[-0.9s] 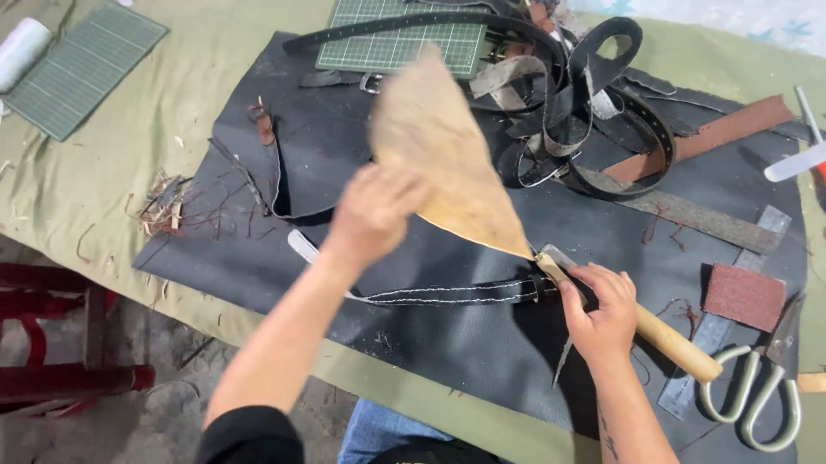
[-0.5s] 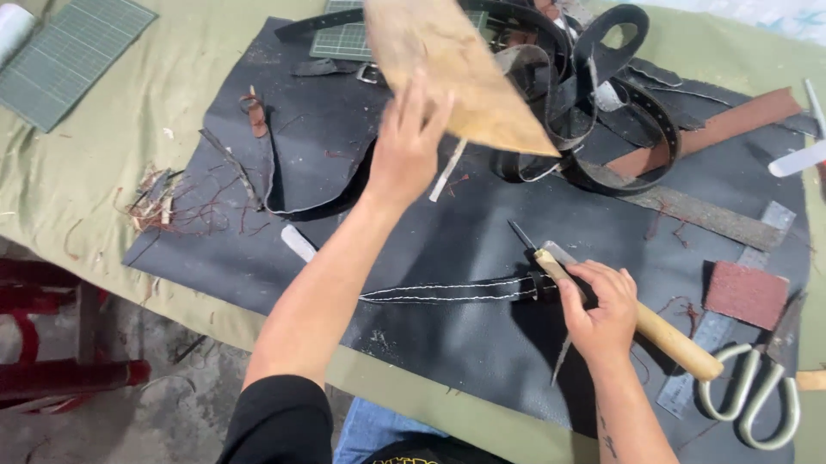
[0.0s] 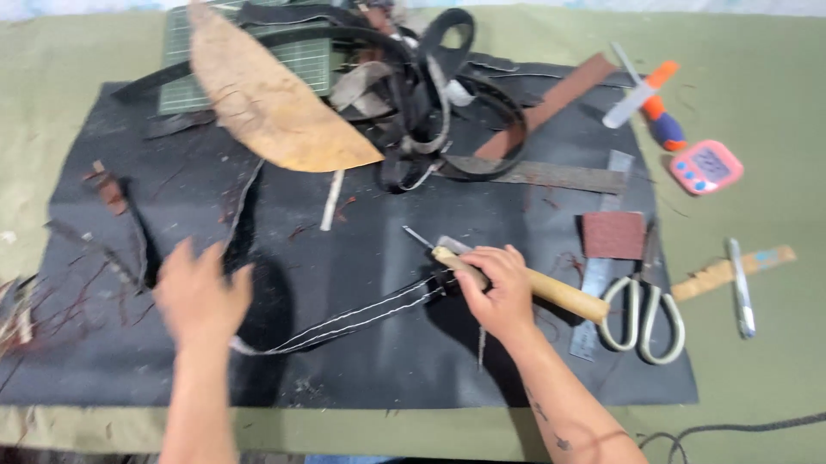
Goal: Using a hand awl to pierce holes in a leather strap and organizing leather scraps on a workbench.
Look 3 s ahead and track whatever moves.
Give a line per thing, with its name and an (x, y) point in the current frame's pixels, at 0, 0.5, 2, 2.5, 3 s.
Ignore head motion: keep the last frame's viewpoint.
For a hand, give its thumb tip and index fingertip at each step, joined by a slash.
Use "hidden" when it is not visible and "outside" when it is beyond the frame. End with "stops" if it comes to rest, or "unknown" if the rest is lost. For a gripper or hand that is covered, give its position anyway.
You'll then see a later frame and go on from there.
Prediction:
dark leather strap with grey backing: (439, 113) (439, 113) (439, 113) (431, 103) (511, 26)
left hand: (245, 268)/(217, 246) (180, 326)/(144, 318) (180, 331)/(155, 322) stops
right hand: (457, 272)/(460, 263) (457, 274)/(460, 262) (421, 126)/(463, 94) (393, 171)/(404, 129) (513, 127)/(513, 119)

